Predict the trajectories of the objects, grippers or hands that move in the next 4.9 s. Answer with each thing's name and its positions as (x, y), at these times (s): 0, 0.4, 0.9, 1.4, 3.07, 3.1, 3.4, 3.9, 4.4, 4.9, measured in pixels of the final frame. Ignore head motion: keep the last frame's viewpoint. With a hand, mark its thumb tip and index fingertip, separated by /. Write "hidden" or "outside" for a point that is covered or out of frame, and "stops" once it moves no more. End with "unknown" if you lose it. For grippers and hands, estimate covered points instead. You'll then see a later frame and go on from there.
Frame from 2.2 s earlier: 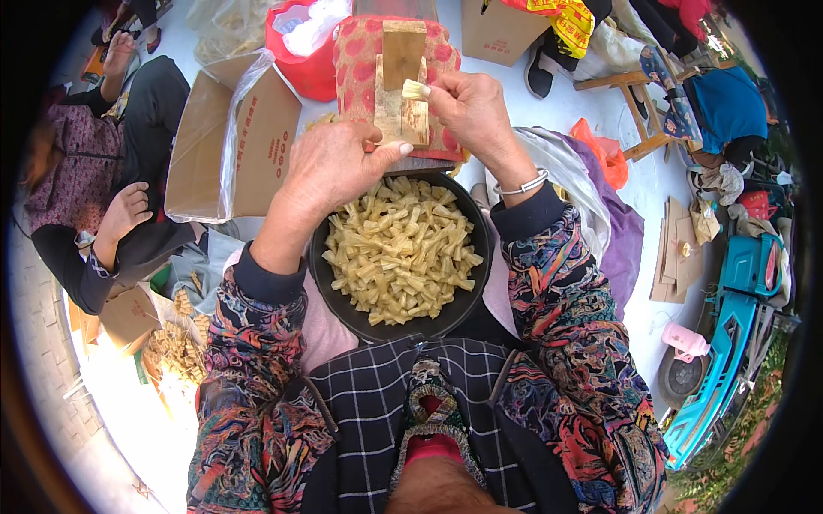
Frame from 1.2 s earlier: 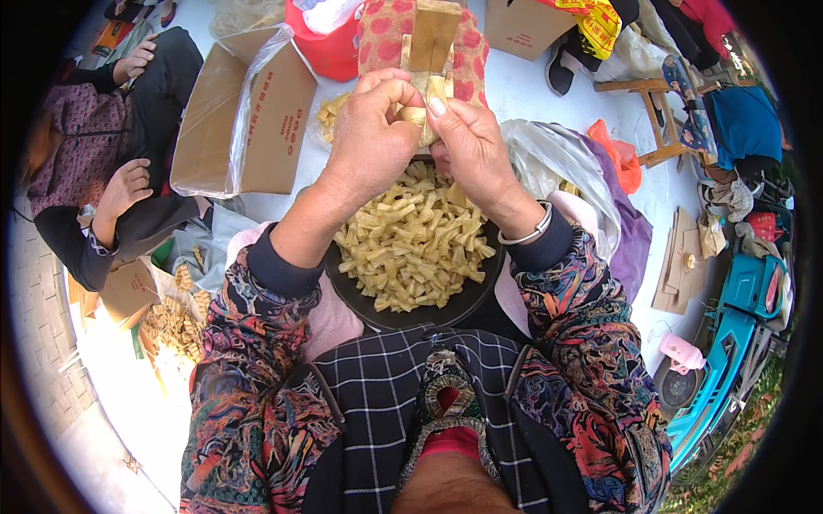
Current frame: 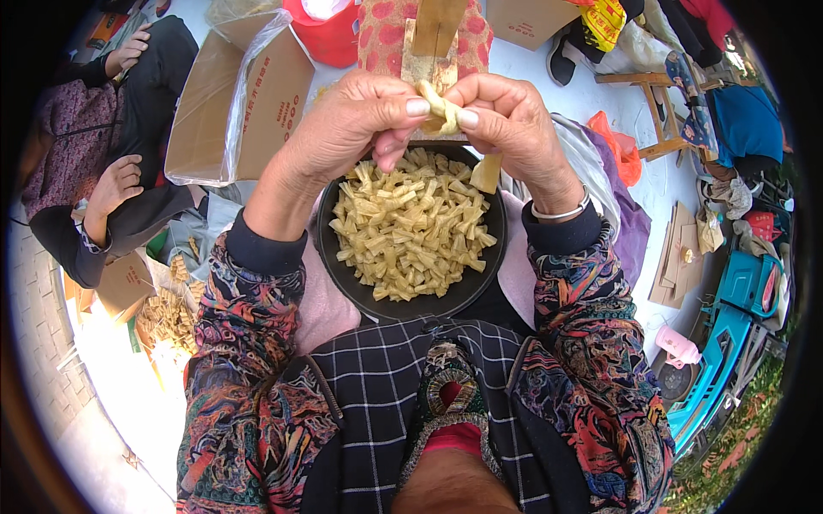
pale yellow tofu skin strip: (440, 108) (442, 124) (436, 83) (446, 86) (424, 115) (429, 110) (431, 106) (440, 111) (442, 97) (458, 59)
left hand: (416, 89)/(394, 133) (418, 116)/(398, 106) (418, 84)/(405, 79) (435, 130)/(418, 120) (406, 102)/(402, 104) (406, 101)/(402, 102) (426, 123)/(411, 121) (404, 110)/(380, 141) (425, 106)/(416, 94) (408, 51)/(394, 43)
right hand: (455, 112)/(444, 113) (463, 120)/(468, 130) (465, 80)/(463, 90) (456, 79)/(459, 98) (441, 117)/(431, 112) (447, 117)/(435, 113) (446, 109)/(436, 109) (481, 116)/(482, 126) (467, 89)/(472, 103) (466, 49)/(479, 56)

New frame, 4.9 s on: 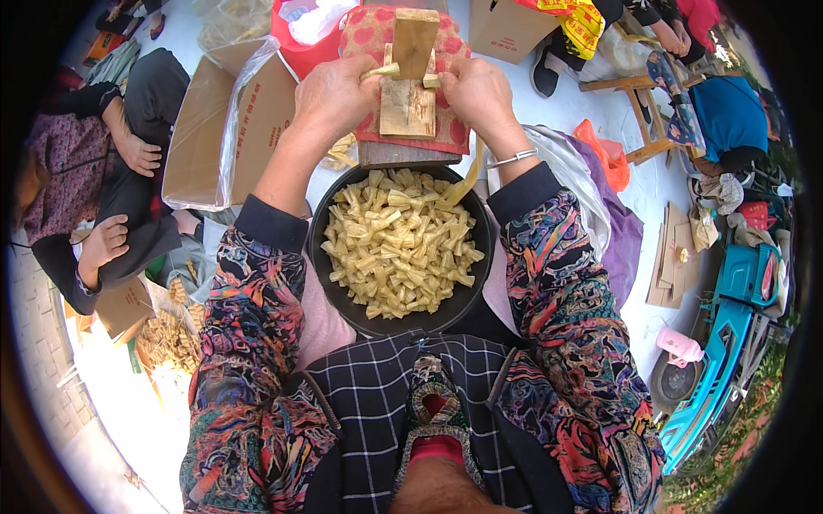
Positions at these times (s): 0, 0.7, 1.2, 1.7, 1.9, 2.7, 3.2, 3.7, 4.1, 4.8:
pale yellow tofu skin strip: (433, 81) (360, 114) (412, 100) (392, 149) (390, 127) (401, 122) (410, 138) (410, 150) (435, 148) (435, 193)
left hand: (384, 77)/(372, 70) (264, 45)/(301, 57) (408, 121)/(429, 94) (382, 131)/(384, 131) (369, 127)/(368, 130) (398, 130)/(378, 135) (371, 138)/(349, 170) (420, 166)/(417, 152) (421, 159)/(412, 164) (422, 207)/(424, 226)
right hand: (441, 70)/(454, 76) (387, 118)/(375, 142) (402, 114)/(401, 114) (389, 132)/(410, 148) (391, 134)/(405, 139) (417, 117)/(403, 112) (454, 135)/(455, 140) (421, 139)/(417, 136) (466, 129)/(451, 128) (494, 133)/(479, 138)

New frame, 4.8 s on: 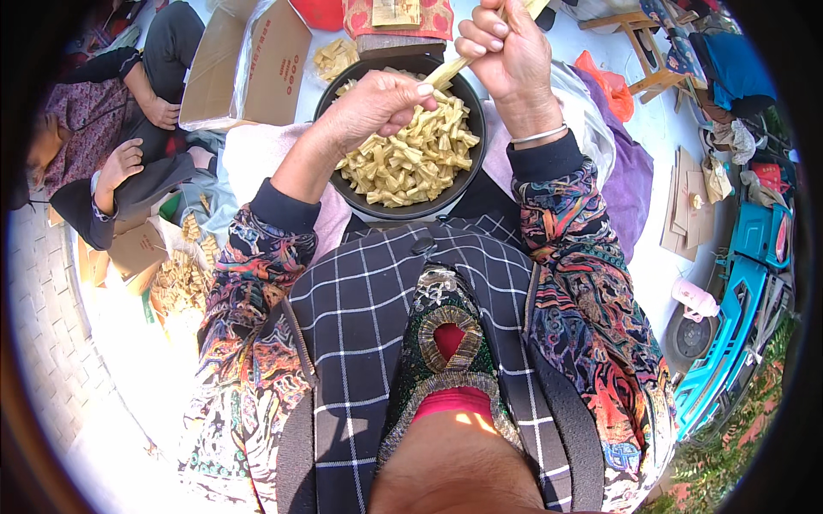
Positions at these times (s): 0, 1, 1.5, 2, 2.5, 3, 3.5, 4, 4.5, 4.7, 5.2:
pale yellow tofu skin strip: (446, 71) (386, 85) (435, 92) (425, 112) (439, 113) (426, 109) (441, 138) (435, 172) outside stops
left hand: (430, 87)/(433, 111) (306, 12)/(336, 30) (430, 109)/(450, 98) (416, 111)/(418, 108) (424, 112)/(415, 105) (384, 89)/(368, 122) (441, 150)/(430, 119) (427, 195)/(396, 186) outside outside outside
right hand: (519, 7)/(501, 10) (420, 98)/(407, 115) (423, 107)/(426, 104) (429, 126)/(427, 124) (457, 102)/(457, 116) (455, 121)/(450, 112) (437, 134)/(445, 140) (460, 177)/(469, 174) outside outside outside

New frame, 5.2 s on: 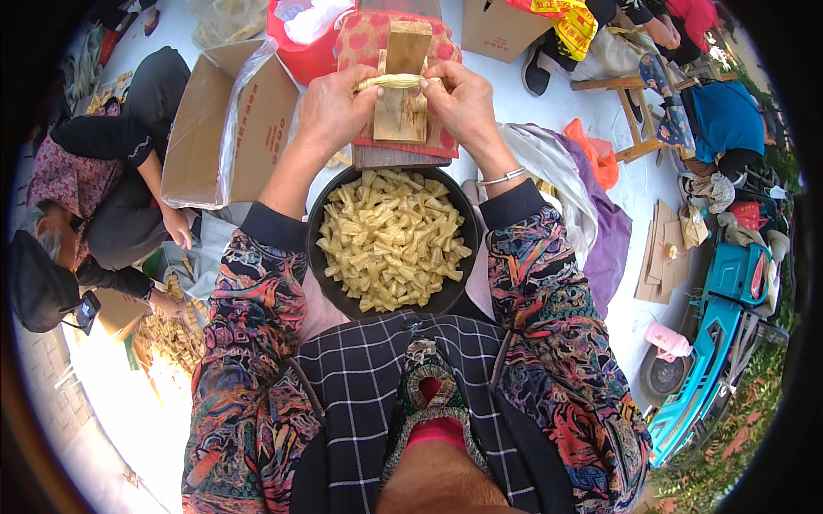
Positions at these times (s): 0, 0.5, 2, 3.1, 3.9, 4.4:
pale yellow tofu skin strip: (399, 81) (429, 110) hidden hidden hidden hidden
left hand: (377, 90)/(369, 73) (353, 96)/(382, 119) (372, 256)/(378, 227) (394, 237)/(389, 206) (394, 232)/(388, 198) (401, 254)/(399, 251)
right hand: (425, 84)/(428, 82) (466, 85)/(419, 98) (412, 251)/(412, 238) (400, 240)/(408, 218) (408, 196)/(415, 200) (396, 260)/(404, 273)

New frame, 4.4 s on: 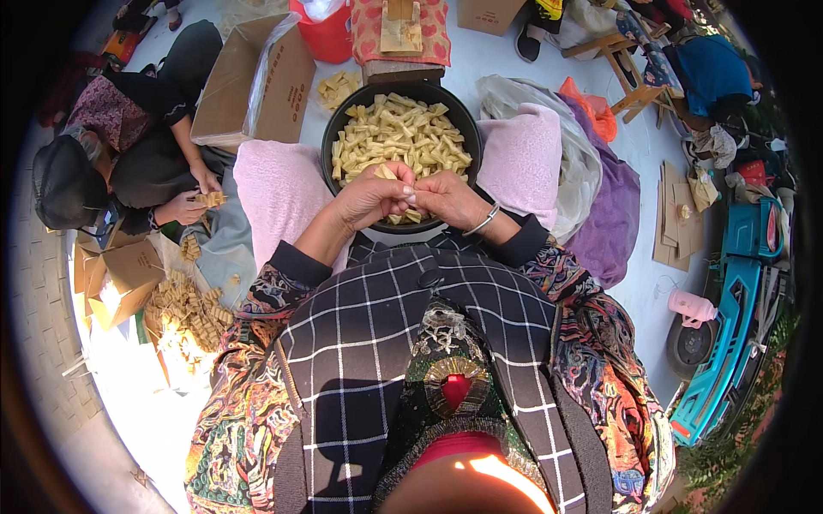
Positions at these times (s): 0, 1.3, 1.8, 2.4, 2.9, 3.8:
long yellow tofu skin strip: hidden hidden hidden hidden (664, 127) (516, 79)
left hand: (410, 188)/(408, 184) (401, 159)/(402, 124) (394, 170)/(398, 129) (393, 164)/(396, 124) (429, 125)/(428, 93) (391, 34)/(385, 30)
right hand: (404, 196)/(415, 212) (580, 171)/(571, 168) (548, 137)/(552, 133) (565, 160)/(563, 162) (695, 87)/(698, 83) (615, 96)/(619, 100)

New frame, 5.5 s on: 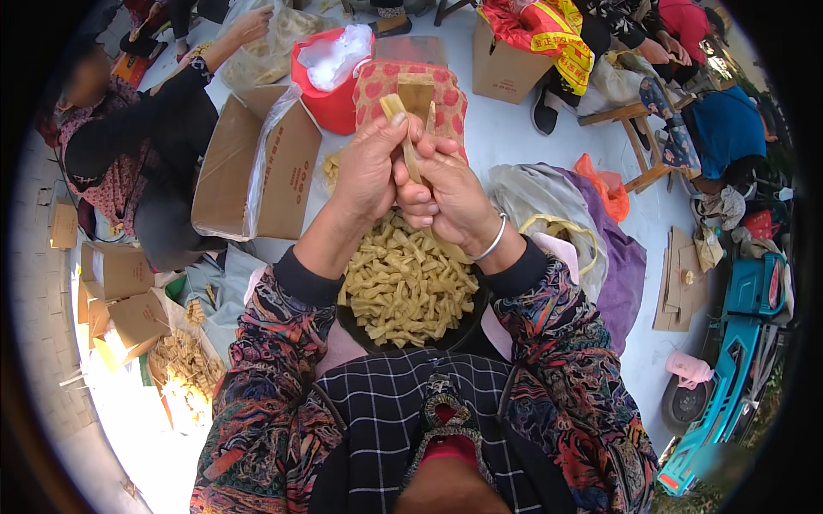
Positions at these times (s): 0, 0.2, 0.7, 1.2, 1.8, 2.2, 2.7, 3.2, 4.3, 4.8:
long yellow tofu skin strip: (408, 144) (377, 171) (413, 172) (409, 193) (417, 178) (416, 172) (423, 194) (408, 149) (405, 182) (418, 202)
left hand: (392, 114)/(410, 134) (327, 91)/(343, 114) (421, 170)/(436, 146) (397, 185)/(402, 182) (397, 173)/(395, 170) (393, 162)/(379, 189) (421, 208)/(402, 206) (396, 156)/(390, 149) (417, 181)/(425, 153) (397, 193)/(404, 185)
right hand: (412, 146)/(405, 177) (389, 170)/(384, 195) (410, 185)/(411, 171) (416, 181)/(421, 203) (427, 178)/(415, 181) (440, 157)/(434, 172) (431, 187)/(438, 196) (429, 142)/(438, 149) (402, 186)/(405, 170) (423, 184)/(427, 202)

